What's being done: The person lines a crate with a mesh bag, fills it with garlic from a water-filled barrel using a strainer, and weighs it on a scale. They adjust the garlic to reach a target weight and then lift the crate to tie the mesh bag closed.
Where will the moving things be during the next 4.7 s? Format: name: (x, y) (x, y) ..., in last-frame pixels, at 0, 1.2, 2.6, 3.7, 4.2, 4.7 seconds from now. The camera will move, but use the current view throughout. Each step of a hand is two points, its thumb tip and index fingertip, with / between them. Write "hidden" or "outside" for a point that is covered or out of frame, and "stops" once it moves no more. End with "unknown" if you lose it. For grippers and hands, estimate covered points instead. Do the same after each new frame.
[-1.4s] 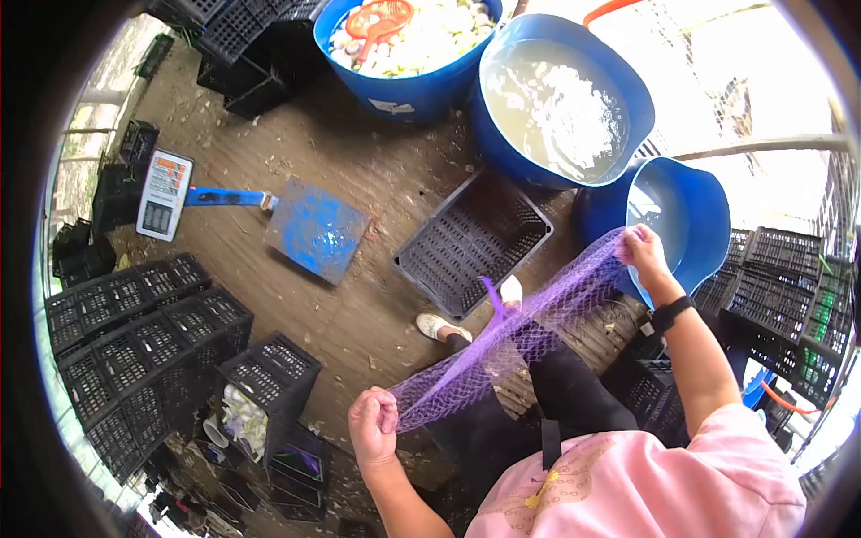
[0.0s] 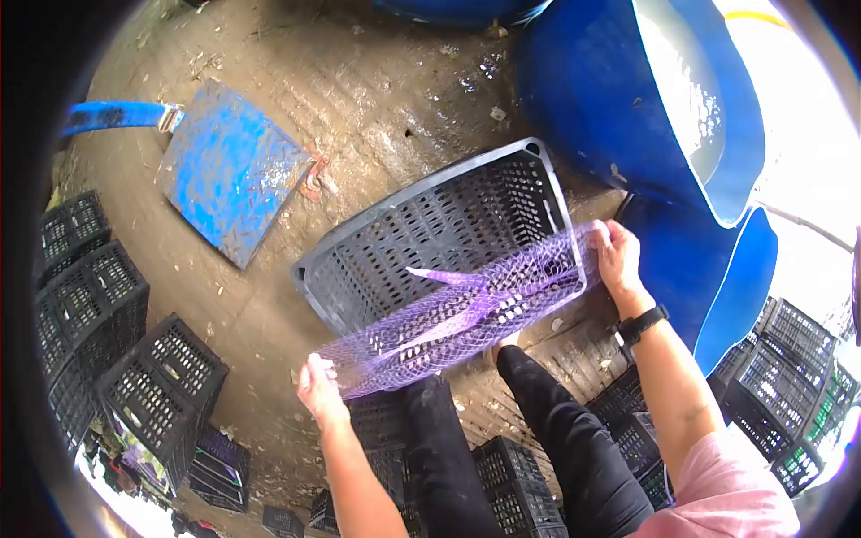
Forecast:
purple mesh bag: (464, 312) (450, 253) (469, 252) (518, 236) (521, 254) (519, 233)
black plastic crate: (437, 249) (437, 249) (437, 249) (467, 252) (468, 261) (468, 248)
left hand: (308, 353)/(323, 363) (337, 356)/(348, 349) (434, 172)/(406, 153) (480, 139)/(455, 145) (466, 142)/(447, 148) (476, 142)/(467, 154)
right hand: (594, 223)/(595, 237) (602, 260)/(599, 259) (577, 201)/(560, 203) (609, 268)/(603, 269) (589, 292)/(588, 294) (590, 244)/(576, 240)

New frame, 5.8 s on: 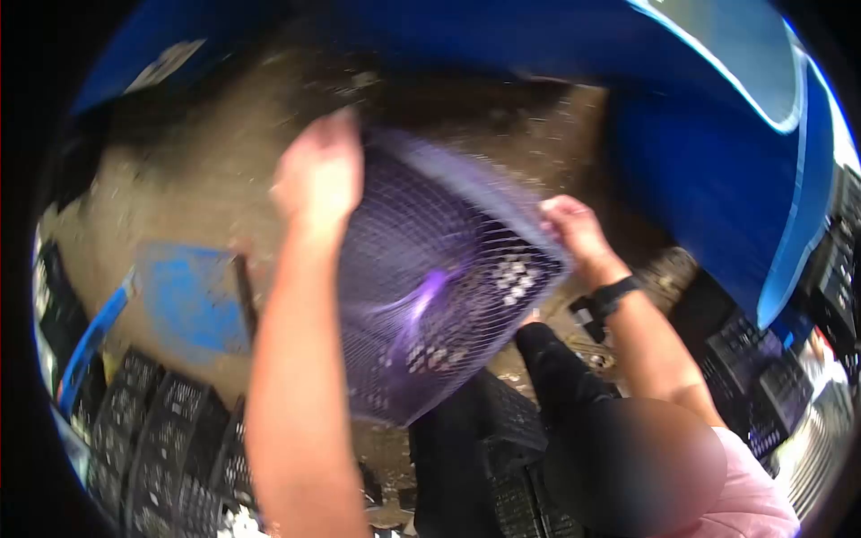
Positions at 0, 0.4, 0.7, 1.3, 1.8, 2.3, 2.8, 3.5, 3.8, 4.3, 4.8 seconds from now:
purple mesh bag: (430, 282) (393, 286) (386, 309) (229, 285) (145, 322) (138, 203) (167, 177) (65, 186) stops
black plastic crate: (430, 276) (383, 288) (379, 308) (234, 261) (147, 306) (137, 190) (165, 171) (65, 182) stops
left hand: (343, 113)/(336, 127) (296, 313)/(245, 306) (340, 385)/(323, 387) (281, 493)/(259, 471) (212, 504)/(200, 485) (115, 336)/(128, 335) (250, 432)/(239, 409) (68, 270)/(67, 259) unknown
right hand: (542, 209)/(542, 214) (463, 220)/(471, 190) (460, 252)/(467, 222) (456, 370)/(450, 336) (161, 332)/(168, 286) (166, 202)/(176, 179) (200, 177)/(223, 165) unknown

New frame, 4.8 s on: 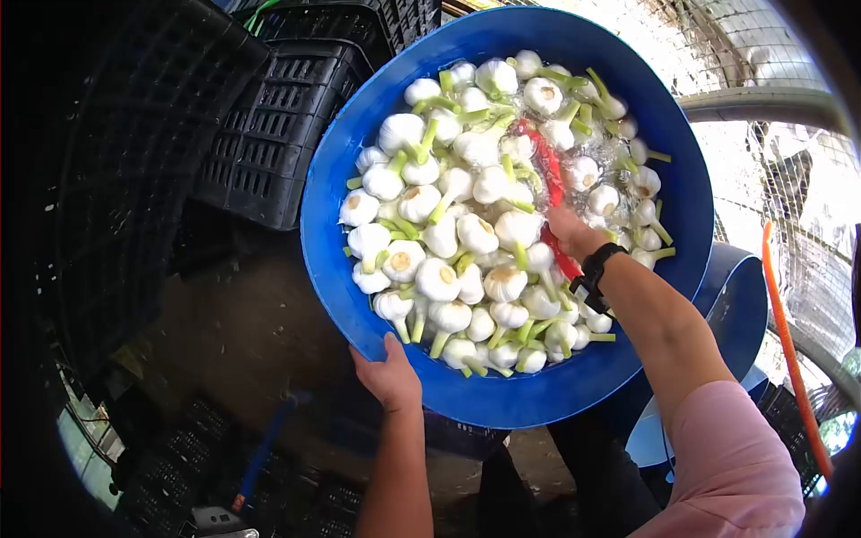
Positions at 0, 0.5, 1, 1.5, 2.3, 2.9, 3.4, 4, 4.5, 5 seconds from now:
red plastic strainer: (541, 175) (534, 171) (525, 225) (506, 397) (678, 234) (596, 166) (605, 196) (542, 351) (450, 478) (598, 421)
scoop of garlic bulbs: hidden (498, 180) (520, 224) (505, 384) (439, 434) (439, 434) (439, 434) (439, 434) (439, 434) hidden
scoop of garlic bulbs: hidden hidden hidden hidden hidden hidden (570, 196) (531, 295) (479, 364) (440, 410)
left hand: (388, 337)/(361, 328) (385, 336)/(362, 327) (382, 334)/(362, 325) (339, 402)/(367, 363) (378, 367)/(350, 353) (379, 327)/(353, 319) (380, 333)/(357, 324) (365, 328)/(354, 319) (392, 443)/(413, 424) (423, 425)/(423, 421)
right hand: (537, 215)/(533, 215) (546, 209)/(535, 213) (571, 265)/(551, 260) (547, 451)/(540, 426) (691, 302)/(734, 267) (624, 201)/(627, 175) (644, 226)/(634, 226) (595, 416)/(580, 397) (503, 485)/(497, 477) (585, 479)/(585, 467)

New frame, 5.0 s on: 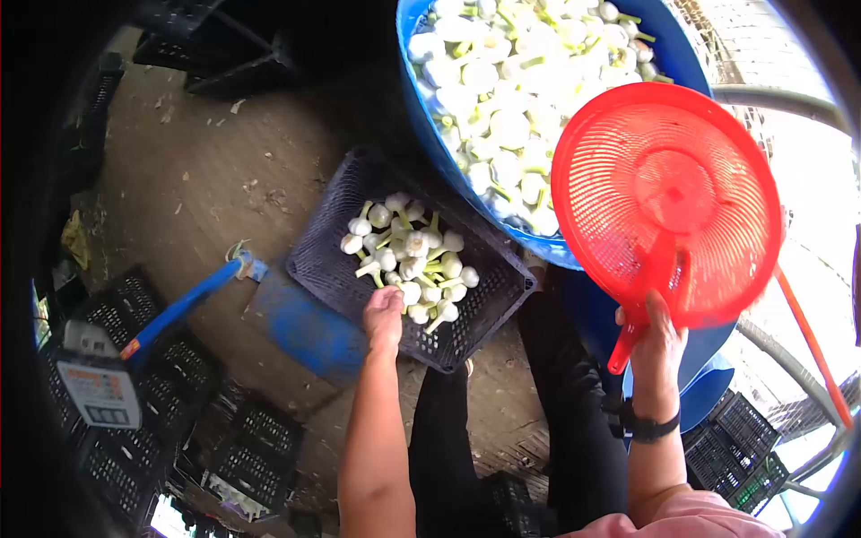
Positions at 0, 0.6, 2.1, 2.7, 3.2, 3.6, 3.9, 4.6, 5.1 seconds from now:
red plastic strainer: (666, 202) (693, 182) (605, 96) (574, 76) (597, 80) (625, 173) (459, 283) (671, 125) (573, 100)
scoop of garlic bulbs: hidden hidden hidden (558, 75) (589, 78) (618, 176) (433, 295) hidden hidden
left hand: (398, 292)/(398, 289) (442, 275)/(435, 271) (435, 60)/(391, 32) (426, 66)/(393, 42) (409, 69)/(389, 42) (375, 134)/(376, 135) (390, 414)/(394, 406) (426, 112)/(381, 113) (440, 83)/(406, 89)
right hand: (654, 292)/(648, 282) (695, 247)/(684, 237) (617, 130)/(639, 112) (599, 104)/(588, 106) (637, 124)/(619, 119) (667, 261)/(644, 239) (486, 358)/(492, 322) (687, 170)/(720, 145) (593, 123)/(596, 117)

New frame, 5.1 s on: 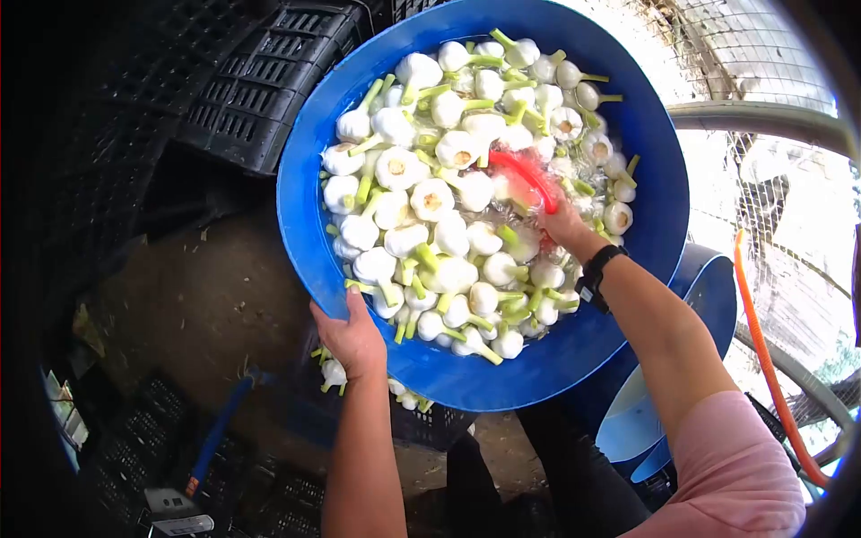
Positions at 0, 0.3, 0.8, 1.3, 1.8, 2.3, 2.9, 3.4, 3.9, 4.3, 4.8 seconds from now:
red plastic strainer: (518, 188) (505, 190) (494, 207) (488, 252) (500, 424) (440, 480) (425, 426) (435, 429) (424, 431) (403, 456) (419, 466)
scoop of garlic bulbs: hidden hidden (462, 222) (481, 250) (485, 425) (430, 478) (420, 443) (425, 440) (419, 443) (397, 466) (410, 471)
handful of garlic bulbs: hidden hidden hidden hidden hidden hidden hidden (527, 134) (537, 193) (378, 467) hidden
left hand: (350, 287)/(325, 289) (355, 291)/(329, 285) (351, 294)/(324, 287) (345, 298)/(322, 287) (311, 383)/(325, 353) (326, 494)/(328, 482) (499, 113)/(483, 65) (519, 122)/(515, 114) (521, 204)/(515, 197) (368, 490)/(367, 485) (377, 517)/(367, 507)
right hand: (541, 216)/(546, 199) (536, 215)/(530, 211) (524, 240)/(517, 241) (545, 292)/(533, 288) (543, 480)/(534, 462) (471, 513)/(466, 500) (454, 454)/(468, 421) (461, 452)/(467, 413) (455, 454)/(465, 417) (435, 476)/(443, 443) (454, 484)/(469, 448)

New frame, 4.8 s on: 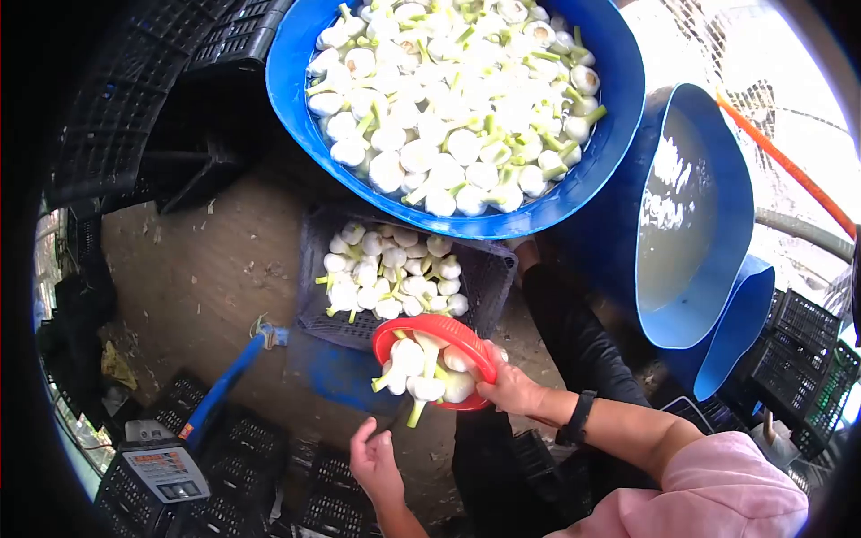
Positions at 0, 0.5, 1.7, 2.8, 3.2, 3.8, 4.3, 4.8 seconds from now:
red plastic strainer: (433, 360) (520, 227) (703, 124) (692, 107) (618, 52) (639, 85) (677, 75) (485, 29)
handful of garlic bulbs: hidden hidden hidden (529, 93) (408, 284) hidden hidden hidden
left hand: (386, 438)/(372, 424) (402, 356)/(396, 342) (495, 139)/(476, 143) (538, 94)/(542, 106) (428, 296)/(413, 296) (425, 109)/(400, 102) (448, 128)/(438, 124) (331, 129)/(282, 127)
right hand: (481, 381)/(491, 330) (581, 282)/(608, 215) (725, 165)/(714, 166) (725, 157)/(709, 155) (673, 104)/(665, 99) (672, 130)/(665, 133) (706, 118)/(702, 121) (527, 62)/(539, 15)

